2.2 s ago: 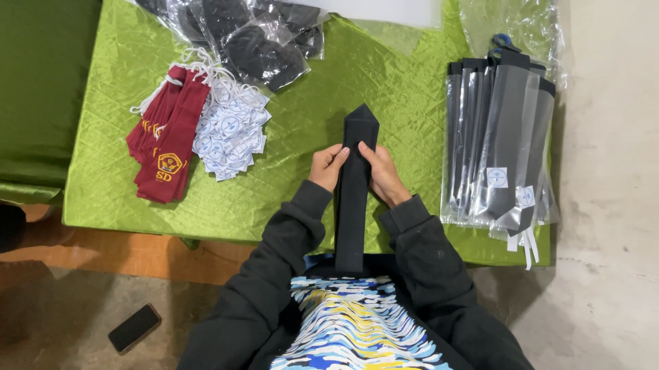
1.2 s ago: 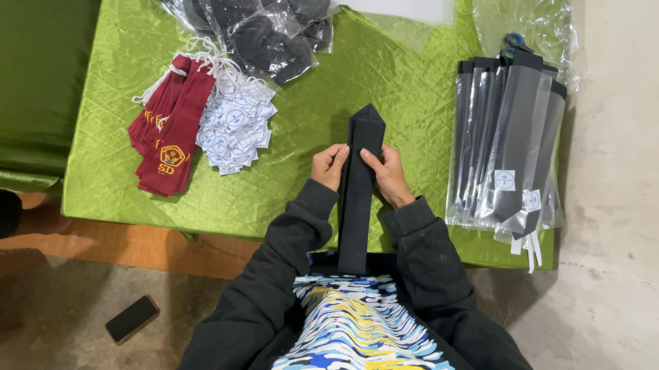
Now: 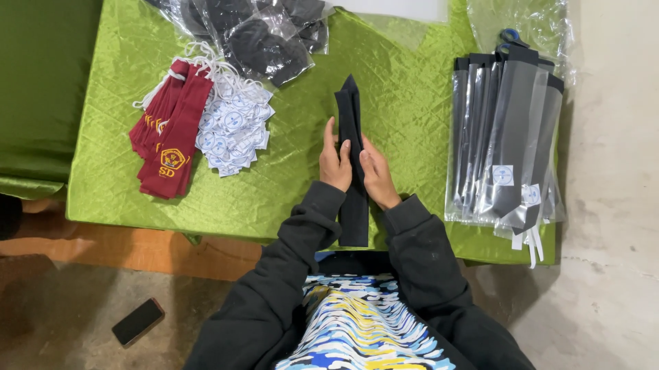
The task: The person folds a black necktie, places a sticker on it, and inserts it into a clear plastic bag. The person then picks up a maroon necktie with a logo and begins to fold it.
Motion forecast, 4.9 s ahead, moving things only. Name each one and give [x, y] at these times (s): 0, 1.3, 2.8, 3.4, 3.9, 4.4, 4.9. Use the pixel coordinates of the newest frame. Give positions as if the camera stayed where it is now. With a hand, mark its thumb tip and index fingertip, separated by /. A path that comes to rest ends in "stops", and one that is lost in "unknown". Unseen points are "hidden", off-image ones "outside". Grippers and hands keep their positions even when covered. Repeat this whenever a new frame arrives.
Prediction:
black necktie: [352, 162] [366, 130] [349, 157] [362, 157] [367, 155] [373, 156] [390, 144]
left hand: [345, 140]/[335, 118] [368, 142]/[364, 119] [351, 175]/[335, 154] [364, 171]/[354, 144] [365, 194]/[348, 167] [362, 196]/[348, 169] [377, 198]/[353, 165]
right hand: [363, 150]/[354, 128] [371, 126]/[374, 125] [357, 179]/[366, 157] [363, 155]/[368, 154] [373, 147]/[375, 155] [370, 146]/[377, 136] [391, 129]/[388, 128]

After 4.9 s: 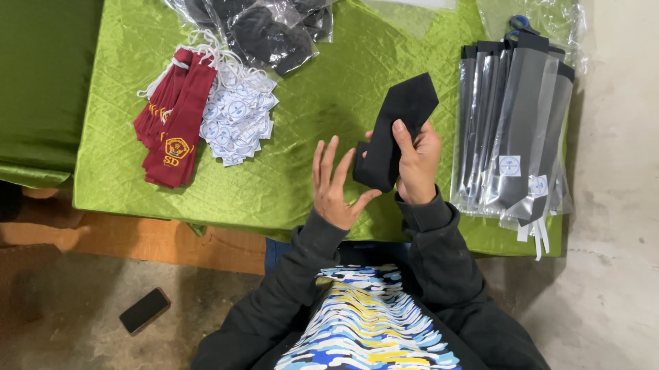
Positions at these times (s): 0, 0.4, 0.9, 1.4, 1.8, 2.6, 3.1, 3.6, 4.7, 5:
black necktie: [394, 134] [384, 149] [357, 141] [356, 140] [354, 140] [355, 141] [358, 145] [355, 154] stops
left hand: [381, 189]/[356, 156] [364, 196]/[360, 192] [342, 207]/[341, 213] [336, 206]/[337, 217] [335, 207]/[334, 222] [337, 208]/[336, 221] [344, 214]/[345, 205] [306, 197]/[302, 193] [246, 110]/[243, 101] [343, 132]/[350, 124]
right hand: [395, 117]/[392, 117] [401, 102]/[395, 105] [387, 99]/[399, 80] [333, 200]/[324, 172] [336, 148]/[341, 115] [336, 175]/[334, 146] [350, 151]/[352, 127] [356, 146]/[353, 126] [353, 146]/[351, 125] [363, 141]/[365, 122]

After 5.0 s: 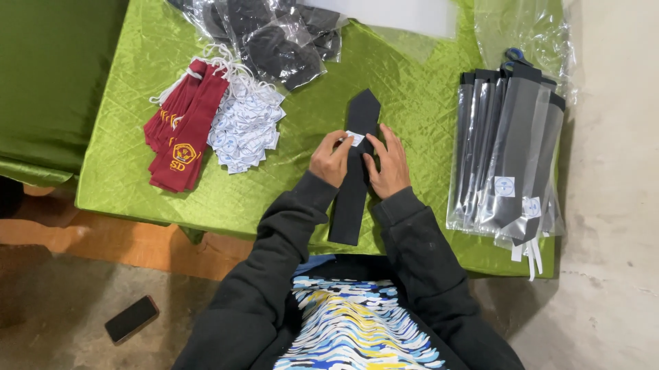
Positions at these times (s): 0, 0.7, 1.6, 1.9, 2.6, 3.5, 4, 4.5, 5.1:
white square logo sticker: [354, 138] [363, 136] [365, 130] [364, 130] [370, 132] stops
left hand: [345, 144]/[352, 136] [351, 141]/[346, 127] [355, 140]/[354, 134] [353, 140]/[349, 130] [350, 142]/[348, 135] [360, 146]/[363, 135] [362, 149]/[365, 136] stops
right hand: [364, 154]/[367, 136] [370, 151]/[376, 136] [379, 139]/[385, 124] [372, 147]/[376, 128] [385, 144]/[384, 144] [383, 143]/[380, 134] [374, 147]/[373, 131] [369, 151]/[370, 131] [392, 102]/[401, 87]

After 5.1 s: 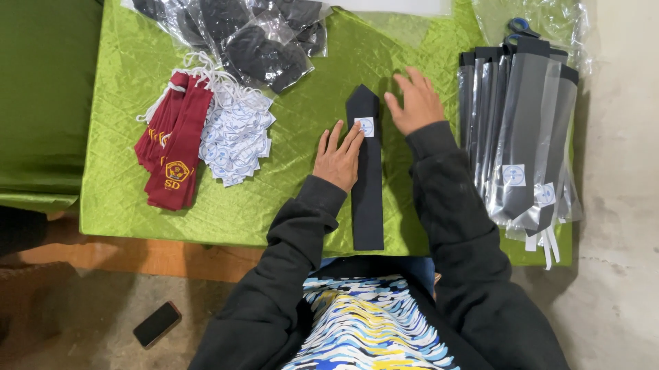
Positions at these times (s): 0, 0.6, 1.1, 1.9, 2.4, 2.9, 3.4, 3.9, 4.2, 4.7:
long clear plastic bag: [396, 26] [394, 22] [365, 18] [349, 11] [352, 11] [361, 8] stops
left hand: [356, 151]/[362, 131] [357, 151]/[362, 130] [335, 110]/[338, 96] [352, 70]/[354, 63] [350, 67]/[344, 59] [348, 63]/[342, 56] [348, 63]/[338, 52] [359, 73]/[335, 51] [349, 68]/[336, 51] [348, 70]/[347, 68]
right hand: [386, 97]/[395, 79] [402, 63]/[411, 51] [394, 76]/[391, 60] [390, 69]/[395, 56] [375, 67]/[383, 52] [367, 80]/[377, 59] [376, 66]/[380, 67] [373, 69]/[377, 74] [372, 71]/[376, 75] [370, 77]/[377, 80]

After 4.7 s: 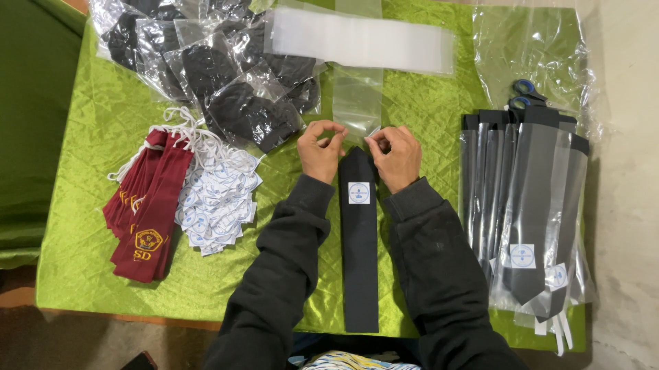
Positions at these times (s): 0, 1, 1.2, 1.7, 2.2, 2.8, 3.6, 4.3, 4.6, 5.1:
black necktie: [359, 238] [359, 238] [359, 239] [360, 239] [360, 241] [355, 244] [356, 229] [357, 221] stops
white square logo sticker: [359, 193] [359, 193] [359, 193] [359, 193] [356, 195] [350, 197] [352, 183] [356, 176] stops
left hand: [343, 131]/[342, 130] [343, 139]/[345, 137] [344, 138]/[345, 137] [342, 136]/[344, 136] [341, 135]/[343, 134] [341, 135]/[341, 131] [348, 133]/[345, 130] [341, 136]/[345, 136] [338, 137]/[344, 136] [336, 140]/[333, 104]
right hand: [368, 139]/[375, 143] [364, 176]/[385, 165] [357, 179]/[376, 168] [355, 180]/[368, 157] [353, 181]/[365, 158] [349, 178]/[363, 157] [362, 156]/[384, 147] [369, 151]/[390, 148] stops

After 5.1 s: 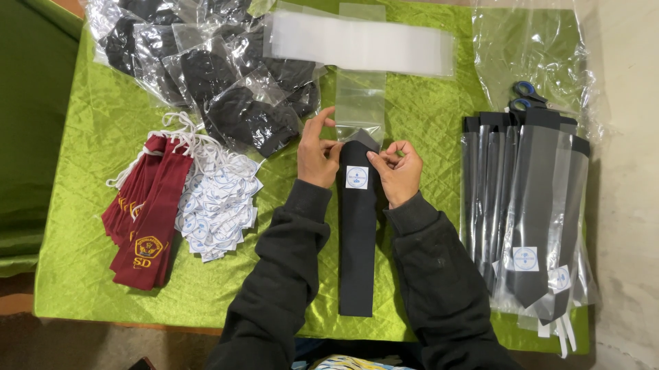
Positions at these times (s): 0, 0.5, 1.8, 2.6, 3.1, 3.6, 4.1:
left hand: [335, 144]/[332, 107] [338, 145]/[345, 122] [353, 150]/[337, 120] [349, 149]/[346, 134] [349, 142]/[346, 133] [347, 143]/[346, 133] [357, 148]/[351, 133]
right hand: [369, 152]/[389, 152] [372, 151]/[391, 154] [373, 158]/[396, 170] [356, 184]/[376, 174] [360, 170]/[376, 168] [357, 174]/[370, 165] [361, 182]/[362, 168]

